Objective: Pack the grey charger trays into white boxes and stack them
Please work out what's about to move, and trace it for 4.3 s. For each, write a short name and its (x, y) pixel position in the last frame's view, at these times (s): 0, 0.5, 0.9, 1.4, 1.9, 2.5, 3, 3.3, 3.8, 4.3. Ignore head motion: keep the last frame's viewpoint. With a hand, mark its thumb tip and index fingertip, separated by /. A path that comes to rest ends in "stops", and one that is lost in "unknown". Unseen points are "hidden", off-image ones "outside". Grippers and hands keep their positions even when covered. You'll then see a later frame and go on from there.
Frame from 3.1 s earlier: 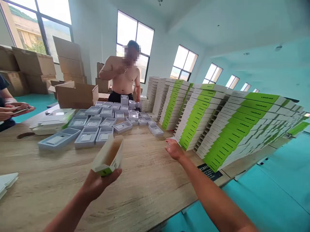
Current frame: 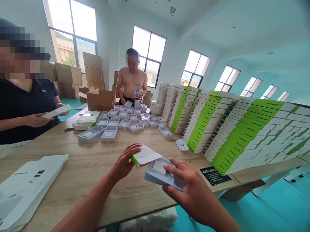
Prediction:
white and green box: (145, 156) (151, 161) (152, 159) (154, 162) (159, 177) (148, 200) (149, 206) (148, 205) (149, 205) (150, 202)
grey charger tray: (164, 174) (165, 174) (166, 171) (163, 175) (161, 167) hidden hidden hidden hidden hidden
left hand: (136, 157)/(142, 150) (140, 160)/(145, 153) (140, 161)/(145, 153) (142, 162)/(149, 155) (151, 181)/(153, 167) (135, 204)/(141, 191) (140, 203)/(140, 204) (144, 193)/(147, 183) (142, 197)/(148, 188) (140, 201)/(148, 191)
right hand: (165, 187)/(161, 167) (167, 182)/(165, 167) (168, 179)/(168, 164) (159, 175)/(162, 165) (166, 182)/(174, 162) (159, 198)/(157, 191) (158, 201)/(158, 198) (156, 189)/(154, 188) (162, 199)/(157, 190) (160, 198)/(160, 198)

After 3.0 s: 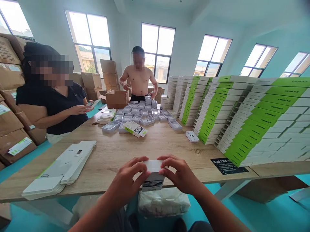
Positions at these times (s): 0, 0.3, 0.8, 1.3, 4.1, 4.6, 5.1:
white and green box: (154, 175) (153, 175) (154, 174) (154, 172) (226, 81) (221, 81) hidden
left hand: (147, 172)/(147, 173) (150, 165)/(153, 159) (148, 167)/(153, 163) (147, 171)/(153, 164) unknown
right hand: (161, 172)/(161, 171) (160, 164)/(158, 164) (165, 172)/(160, 163) (164, 172)/(163, 171) (226, 84)/(230, 80) (223, 98)/(226, 78) (169, 121)/(171, 112)

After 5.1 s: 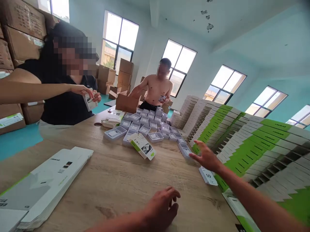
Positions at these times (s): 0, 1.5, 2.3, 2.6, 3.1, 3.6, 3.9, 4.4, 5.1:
white and green box: (143, 146) (148, 166) (149, 161) (150, 155) (140, 170) (142, 158) (145, 159) (146, 163) (152, 174)
left hand: (173, 208)/(179, 202) (146, 163)/(146, 162) (147, 164)/(147, 160) (148, 170)/(138, 147) (150, 189)/(144, 156) (145, 169)/(147, 159) (148, 166)/(146, 157) (145, 166)/(146, 161) (144, 176)/(149, 164)
right hand: (190, 152)/(193, 141) (158, 172)/(150, 168) (158, 174)/(153, 167) (151, 175)/(152, 165) (142, 187)/(149, 167) (139, 187)/(156, 159) (151, 175)/(154, 160) (157, 177)/(151, 169) (156, 180)/(155, 168)

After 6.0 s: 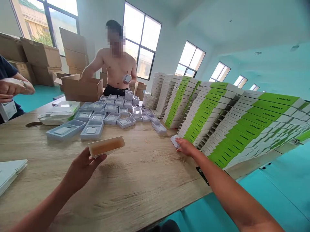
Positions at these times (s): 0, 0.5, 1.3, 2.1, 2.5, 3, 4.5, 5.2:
white and green box: (107, 147) (106, 149) (90, 158) (20, 139) (37, 149) (89, 173) hidden hidden
white paper leaflet: (176, 140) (176, 141) (70, 174) hidden hidden hidden hidden hidden
grey charger tray: (93, 131) (93, 131) (93, 131) (91, 131) (111, 178) (136, 174) hidden hidden
left hand: (106, 153)/(103, 148) (108, 155)/(106, 150) (104, 160)/(106, 148) (81, 153)/(78, 140) (84, 152)/(82, 140) (101, 161)/(106, 151) outside outside/(122, 218)
right hand: (172, 145)/(171, 140) (177, 145)/(177, 143) (123, 170)/(109, 164) (72, 156)/(66, 152) (111, 200)/(105, 171) (136, 189)/(138, 163) outside (135, 229)/(135, 227)

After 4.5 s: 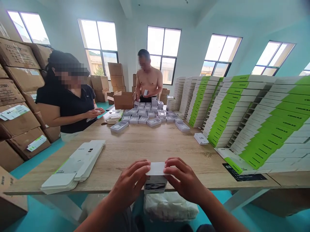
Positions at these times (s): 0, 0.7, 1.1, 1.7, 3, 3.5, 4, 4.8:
white and green box: (155, 177) (158, 178) (158, 182) (172, 176) hidden (223, 148) stops
left hand: (145, 176)/(151, 172) (151, 172)/(154, 166) (150, 177)/(154, 169) (163, 184)/(173, 180) (156, 159)/(161, 157) (159, 158)/(161, 158) (152, 151)/(154, 150) (120, 142)/(121, 138)
right hand: (166, 177)/(162, 172) (161, 170)/(161, 172) (164, 175)/(162, 174) (175, 213)/(177, 171) unknown

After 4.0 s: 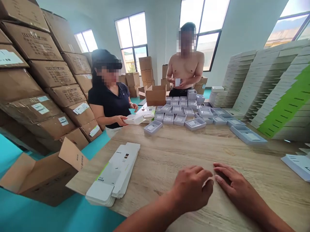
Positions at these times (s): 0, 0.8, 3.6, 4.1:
flat unfolded white box: hidden hidden (155, 100) (186, 120)
left hand: (209, 182)/(211, 178) (157, 151)/(157, 145) (143, 102)/(141, 102) (173, 128)/(172, 128)

